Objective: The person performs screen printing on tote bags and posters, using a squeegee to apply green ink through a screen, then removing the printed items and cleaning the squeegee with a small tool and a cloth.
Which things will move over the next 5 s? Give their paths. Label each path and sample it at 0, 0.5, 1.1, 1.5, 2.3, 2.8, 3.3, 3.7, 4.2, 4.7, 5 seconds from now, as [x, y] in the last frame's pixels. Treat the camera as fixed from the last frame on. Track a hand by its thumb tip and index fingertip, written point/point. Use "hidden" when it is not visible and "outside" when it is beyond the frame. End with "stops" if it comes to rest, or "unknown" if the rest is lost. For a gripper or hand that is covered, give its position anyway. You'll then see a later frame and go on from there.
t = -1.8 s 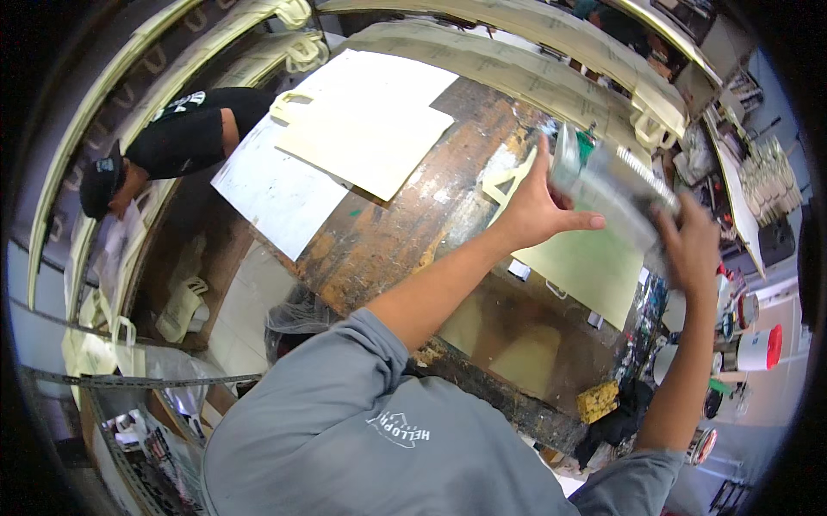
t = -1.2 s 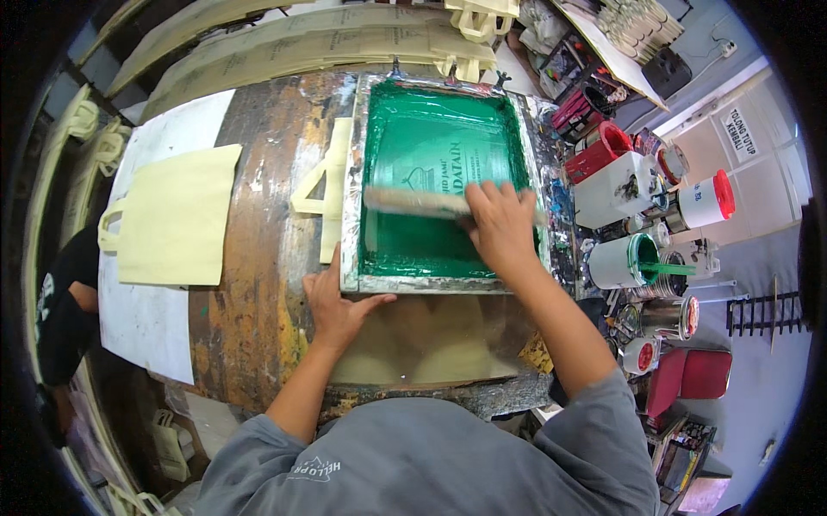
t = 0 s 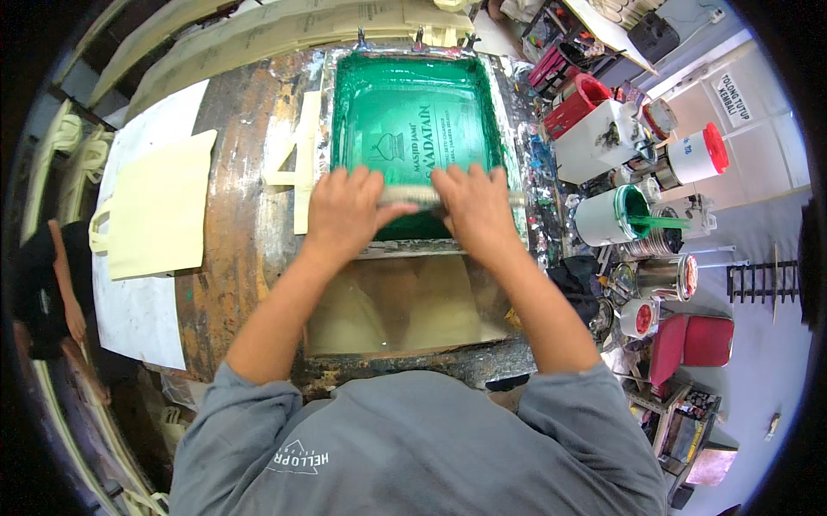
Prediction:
screen printing frame with green ink: [416, 148] [423, 148] [385, 50] [399, 54] [390, 74] [387, 66] [459, 54] [419, 85] [414, 148] [422, 137] [422, 137]
wooden squeegee: [416, 197] [428, 212] outside outside [420, 21] [408, 12] [461, 23] [406, 32] [428, 210] [408, 66] [411, 69]
pale yellow tote bag: [304, 161] [304, 161] [394, 145] [186, 145] [90, 361] [90, 361] [90, 361] [90, 361] hidden hidden hidden
pale yellow tote bag: [158, 209] [158, 209] [158, 209] [158, 209] [185, 196] [307, 151] [406, 156] [289, 154] stops
left hand: [407, 210]/[370, 196] [358, 258]/[311, 208] [304, 164]/[289, 157] [130, 179]/[111, 173] [185, 252]/[188, 235] [355, 209]/[360, 181] [473, 269]/[460, 203] [391, 177]/[345, 125] [369, 269]/[312, 212] [362, 245]/[296, 175] [404, 73]/[378, 57]
right hand: [450, 211]/[440, 180] [453, 231]/[449, 201] outside outside [476, 23]/[511, 2] [447, 15]/[493, 3] outside/[488, 9] [442, 35]/[481, 11] [457, 219]/[454, 189] [442, 79]/[431, 49] [439, 86]/[433, 58]

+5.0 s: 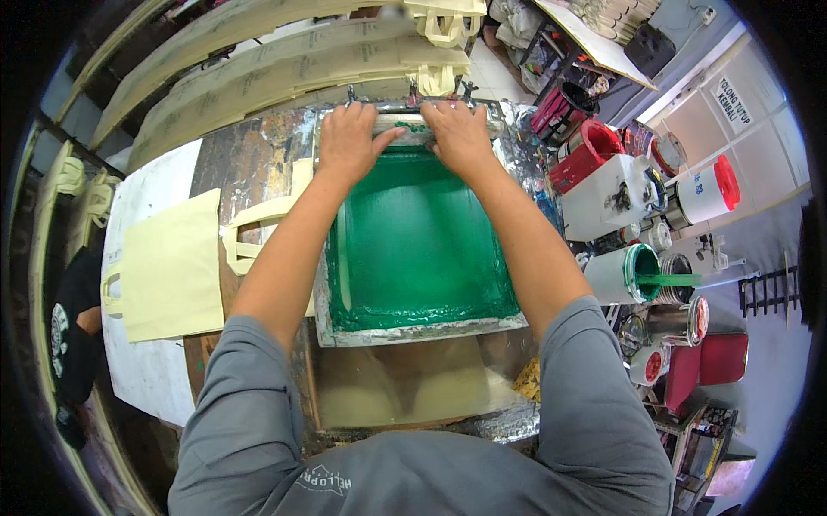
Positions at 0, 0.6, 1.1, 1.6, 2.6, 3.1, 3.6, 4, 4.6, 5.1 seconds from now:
screen printing frame with green ink: [420, 226] [420, 226] [420, 226] [417, 146] [438, 121] [423, 118] [413, 220] [423, 224] stops
wooden squeegee: [407, 129] [418, 289] [433, 301] [415, 83] [423, 66] [418, 76] [415, 240] [424, 226] [402, 127] [414, 219]
pale yellow tote bag: [265, 226] [265, 226] [265, 226] [400, 226] [415, 252] [78, 415] [78, 415] [78, 415] hidden hidden
pale yellow tote bag: [172, 268] [172, 268] [172, 268] [172, 268] [410, 218] [408, 235] [277, 246] stops
left hand: [400, 135]/[372, 118] [407, 305]/[375, 295] [348, 334]/[317, 305] [308, 283]/[287, 281] [402, 314]/[381, 249] [459, 336]/[445, 276] [356, 330]/[313, 289] [367, 344]/[317, 297] [399, 156]/[368, 111] [401, 234]/[370, 216]
right hand: [438, 144]/[430, 114] [456, 292]/[442, 277] [431, 325]/[449, 291] [434, 96]/[509, 88] [417, 59]/[519, 87] [404, 34]/[516, 83] [450, 263]/[449, 219] [449, 234]/[441, 209] [432, 138]/[422, 108] [443, 227]/[432, 198]

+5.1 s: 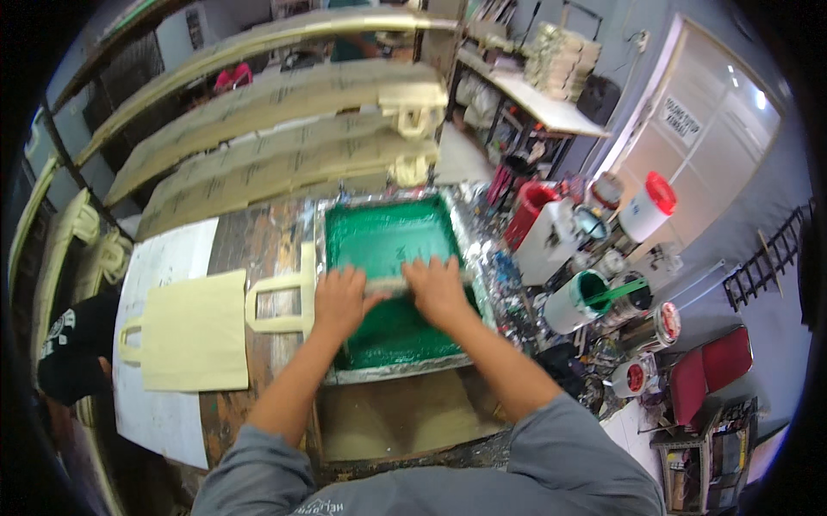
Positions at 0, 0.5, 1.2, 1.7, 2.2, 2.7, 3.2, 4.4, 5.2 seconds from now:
screen printing frame with green ink: [401, 281] [401, 281] [407, 243] [401, 237] [402, 218] [403, 215] [393, 225] [399, 210] [382, 214]
wooden squeegee: [394, 284] [406, 327] [402, 257] [401, 202] [396, 185] [398, 180] [393, 195] [398, 175] [385, 177]
pale yellow tote bag: [295, 299] [295, 299] [295, 299] [381, 303] [216, 312] [152, 334] [152, 334] [152, 334] hidden
pale yellow tote bag: [194, 333] [194, 333] [194, 333] [194, 333] [194, 333] [213, 347] [194, 345] [317, 283] [310, 287]
left hand: [385, 296]/[359, 283] [371, 380]/[320, 327] [323, 321]/[289, 295] [304, 324]/[290, 308] [141, 341]/[131, 327] [248, 381]/[229, 372] [244, 375]/[231, 370] [396, 366]/[368, 322] [398, 361]/[369, 323]
right hand: [418, 289]/[407, 266] [412, 340]/[410, 314] [395, 267]/[429, 241] [385, 206]/[427, 195] [387, 184]/[430, 176] [395, 179]/[437, 173] [389, 195]/[431, 188] [384, 174]/[430, 168] [393, 178]/[435, 170]

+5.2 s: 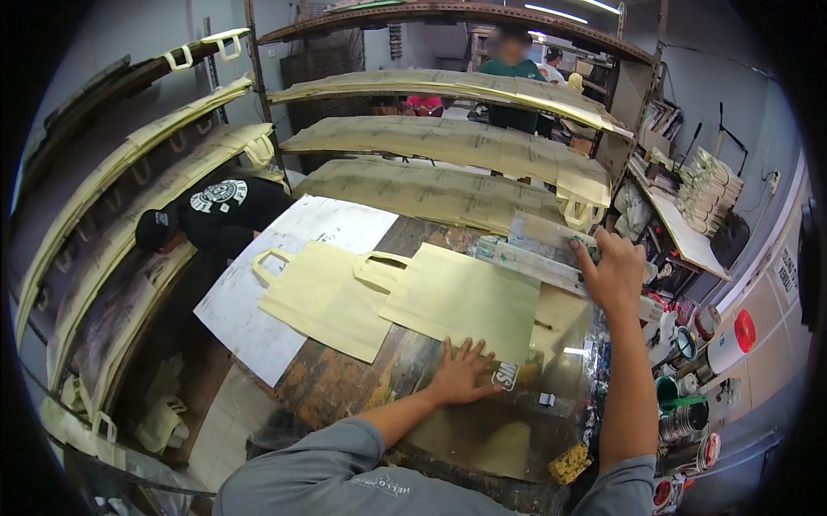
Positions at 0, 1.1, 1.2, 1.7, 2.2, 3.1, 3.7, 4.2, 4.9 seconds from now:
screen printing frame with green ink: [549, 268] [563, 270] [565, 269] [569, 267] [572, 271] [570, 248] [542, 310] [535, 322] [531, 325]
wooden squeegee: [569, 241] [575, 239] [573, 237] [580, 239] [578, 240] [577, 219] [544, 317] [525, 365] [548, 271]
pale yellow tote bag: [463, 301] [497, 308] [504, 315] [510, 319] [514, 319] [512, 331] [449, 306] stops
left hand: [497, 389]/[490, 351] [536, 388]/[528, 351] [541, 394]/[533, 355] [540, 411]/[535, 365] [543, 408]/[537, 363] [539, 420]/[541, 382] [485, 343]/[469, 302] [472, 391]/[451, 341] [480, 357]/[460, 302]
right hand: [575, 244]/[600, 250] [570, 239]/[594, 247] [570, 235]/[595, 245] [571, 234]/[597, 246] [571, 234]/[597, 234] [574, 211]/[599, 224] [544, 332]/[564, 311] [538, 380]/[546, 354] [557, 289]/[562, 265]

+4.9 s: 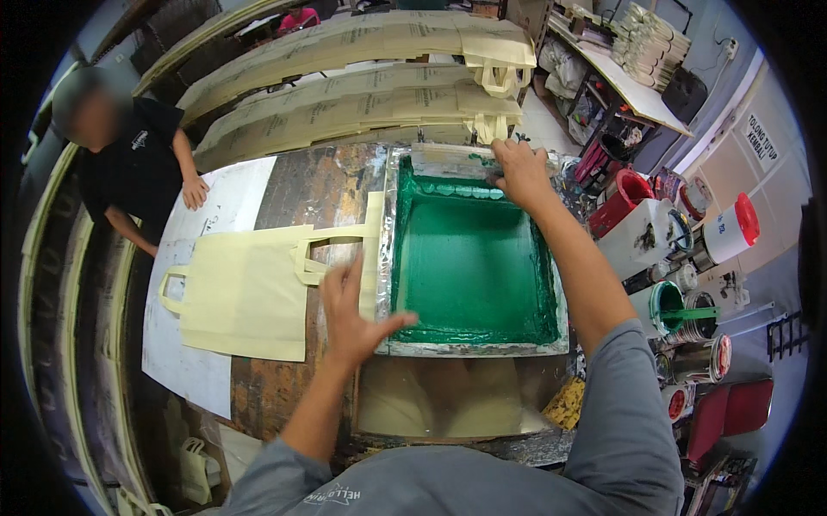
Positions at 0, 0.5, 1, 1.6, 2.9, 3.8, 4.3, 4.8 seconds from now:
screen printing frame with green ink: [472, 252] [472, 252] [472, 252] [473, 229] [455, 171] [489, 201] [474, 151] [468, 256]
wooden squeegee: [476, 164] [464, 201] [471, 302] [480, 259] [470, 136] [500, 165] [470, 130] [482, 249]
pale yellow tote bag: [246, 293] [246, 293] [246, 293] [246, 293] [256, 303] [450, 261] [456, 262] [351, 258]
left hand: [416, 316]/[364, 254] [461, 210]/[426, 198] [457, 325]/[426, 293] [397, 305]/[359, 266] [292, 332]/[283, 311] [543, 345]/[518, 287] [547, 358]/[520, 295] [412, 337]/[374, 287]
right hand: [495, 183]/[493, 152] [492, 212]/[484, 192] [493, 316]/[493, 298] [493, 279]/[535, 255] [510, 150]/[548, 131] [483, 151]/[540, 149] [481, 103]/[548, 126] [505, 273]/[512, 232]

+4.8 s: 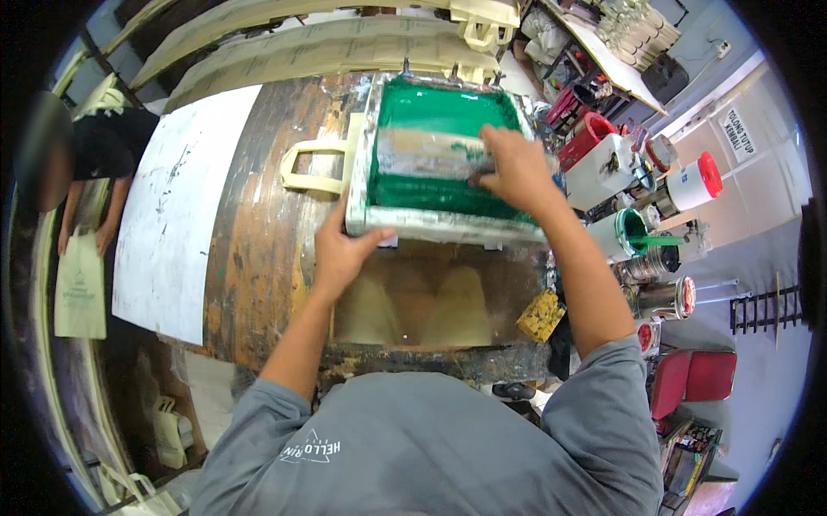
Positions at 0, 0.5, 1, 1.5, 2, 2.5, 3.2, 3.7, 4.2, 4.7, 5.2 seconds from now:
screen printing frame with green ink: [446, 161] [443, 163] [443, 163] [443, 163] [443, 163] [443, 163] [443, 163] [432, 98] [416, 86] [466, 83] [479, 64]
wooden squeegee: [459, 155] [447, 200] [444, 97] [448, 102] [445, 104] [445, 170] [451, 218] [458, 44] [442, 38] [496, 40] [508, 7]
pale yellow tote bag: [336, 165] [336, 165] [336, 165] [336, 165] [336, 165] [336, 165] [336, 165] [428, 190] [398, 167] [234, 204] [234, 204]
left hand: [391, 232]/[355, 188] [390, 271]/[350, 219] [381, 248]/[343, 198] [439, 112]/[426, 84] [439, 105]/[422, 92] [436, 179]/[411, 164] [376, 258]/[349, 222] [351, 220]/[333, 207] [294, 158]/[282, 144] [229, 266]/[224, 272] [286, 318]/[277, 318]
right hand: [479, 178]/[487, 141] [466, 215]/[471, 192] [465, 116]/[461, 87] [472, 121]/[468, 95] [470, 116]/[466, 95] [472, 184]/[466, 162] [463, 234]/[463, 205] [477, 48]/[516, 47] [491, 42]/[518, 33] [531, 43]/[550, 26] [535, 21]/[552, 15]

